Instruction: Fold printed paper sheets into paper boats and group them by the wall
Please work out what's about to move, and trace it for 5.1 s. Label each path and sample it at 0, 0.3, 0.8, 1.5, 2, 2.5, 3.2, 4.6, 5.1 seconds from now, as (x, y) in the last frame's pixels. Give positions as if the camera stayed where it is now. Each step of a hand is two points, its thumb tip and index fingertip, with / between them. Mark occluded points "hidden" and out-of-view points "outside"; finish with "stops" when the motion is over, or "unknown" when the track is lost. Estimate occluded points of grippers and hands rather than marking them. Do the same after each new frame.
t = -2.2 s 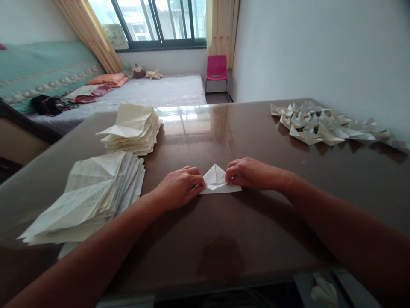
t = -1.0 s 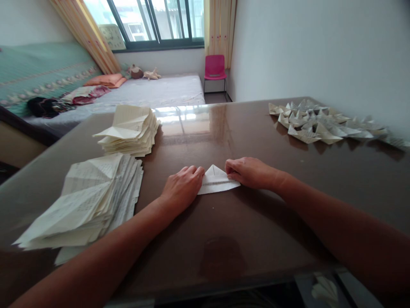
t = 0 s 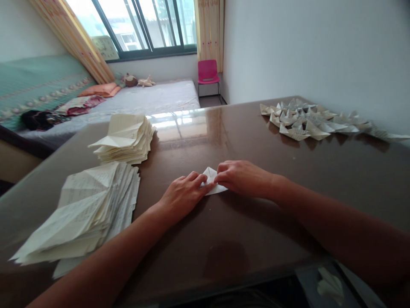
left hand: (204, 192)/(217, 184) (204, 192)/(216, 183) (203, 193)/(210, 185) (194, 192)/(196, 190) (202, 193)/(206, 186) (204, 194)/(204, 190) (210, 189)/(214, 186) (201, 182)/(203, 174) (197, 184)/(198, 165)
right hand: (222, 182)/(220, 185) (225, 191)/(221, 190) (231, 193)/(227, 194) (235, 192)/(234, 194) (234, 188)/(234, 190) (231, 187)/(230, 187) (225, 164)/(225, 165) (225, 151)/(219, 147) (220, 173)/(219, 171)

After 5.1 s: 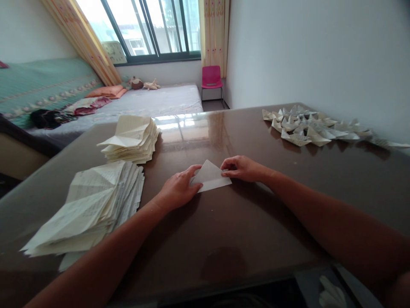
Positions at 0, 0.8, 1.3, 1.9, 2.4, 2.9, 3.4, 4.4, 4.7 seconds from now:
left hand: (200, 185)/(201, 166) (218, 186)/(224, 175) (218, 186)/(225, 173) (218, 186)/(223, 176) (186, 171)/(187, 170) (195, 183)/(188, 180) (193, 183)/(193, 179) (190, 193)/(195, 193) (195, 193)/(195, 192)
right hand: (223, 175)/(222, 173) (228, 176)/(225, 176) (229, 175)/(225, 176) (239, 179)/(231, 180) (227, 181)/(220, 178) (227, 182)/(220, 177) (227, 182)/(219, 177) (226, 188)/(223, 184) (226, 190)/(221, 184)

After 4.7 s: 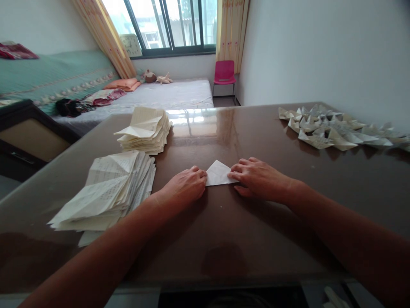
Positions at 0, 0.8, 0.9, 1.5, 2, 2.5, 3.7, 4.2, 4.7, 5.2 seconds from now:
left hand: (204, 187)/(204, 187) (206, 174)/(203, 178) (206, 173)/(202, 177) (209, 173)/(201, 176) (210, 172)/(201, 174) (209, 172)/(202, 173) (216, 184)/(230, 175) (205, 184)/(208, 180) (207, 179)/(210, 177) (220, 182)/(222, 169)
right hand: (236, 188)/(231, 181) (232, 170)/(232, 174) (232, 169)/(233, 173) (232, 172)/(237, 177) (233, 174)/(240, 176) (233, 173)/(240, 175) (241, 185)/(235, 186) (243, 186)/(236, 182) (237, 174)/(237, 178) (230, 177)/(231, 178)

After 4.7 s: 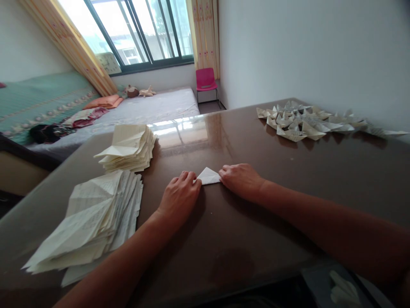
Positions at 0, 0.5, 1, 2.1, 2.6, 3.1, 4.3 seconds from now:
folded white paper sheet: (208, 177) (208, 185) (209, 196) (203, 194) (201, 193) stops
left hand: (195, 188)/(199, 185) (209, 188)/(210, 175) (213, 197)/(203, 188) (212, 183)/(209, 184) (209, 180)/(207, 183) (208, 182)/(208, 176) (208, 178)/(209, 174)
right hand: (224, 178)/(226, 181) (218, 182)/(220, 183) (220, 185)/(221, 181) (218, 177)/(217, 173) (215, 171)/(215, 167) (217, 180)/(216, 178) (214, 181)/(212, 179)

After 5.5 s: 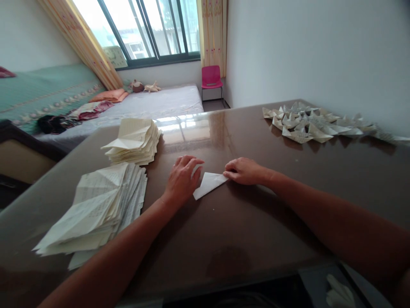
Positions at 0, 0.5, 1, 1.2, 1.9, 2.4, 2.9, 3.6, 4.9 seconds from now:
folded white paper sheet: (209, 183) (212, 167) (213, 172) (214, 174) (210, 170) (218, 180) (226, 185) (228, 187) (217, 175)
left hand: (204, 171)/(206, 168) (207, 180)/(202, 183) (205, 180)/(207, 180) (204, 180)/(210, 179) (200, 168)/(194, 163) (207, 171)/(201, 169) (213, 174)/(206, 164) (211, 175)/(211, 178) (207, 173)/(206, 176)
right hand: (224, 175)/(229, 180) (226, 167)/(230, 174) (223, 177)/(230, 183) (224, 183)/(231, 187) (219, 184)/(227, 188) (216, 173)/(220, 175) (214, 174)/(210, 171) (214, 175)/(216, 176) (217, 182)/(213, 171)

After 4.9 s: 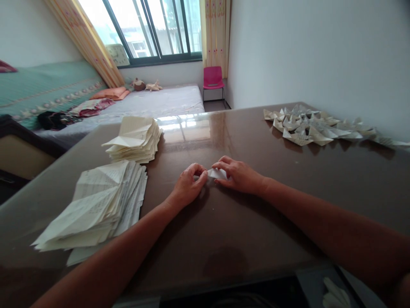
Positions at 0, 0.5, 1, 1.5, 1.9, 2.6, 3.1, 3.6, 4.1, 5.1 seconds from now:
folded white paper sheet: (217, 175) (216, 173) (219, 175) (208, 174) (214, 178) (217, 180) stops
left hand: (207, 173)/(206, 175) (214, 175)/(213, 168) (212, 176)/(213, 170) (209, 177)/(209, 164) (212, 183)/(211, 159) (206, 181)/(211, 166) (207, 186)/(213, 185) (210, 189)/(213, 189) (212, 192)/(215, 190) (209, 190)/(212, 187)
right hand: (217, 182)/(213, 171) (218, 181)/(212, 171) (220, 177)/(214, 169) (219, 181)/(206, 165) (216, 180)/(211, 163) (223, 176)/(217, 167) (230, 178)/(223, 179) (233, 177)/(225, 180) (221, 182)/(205, 175) (227, 179)/(220, 184)

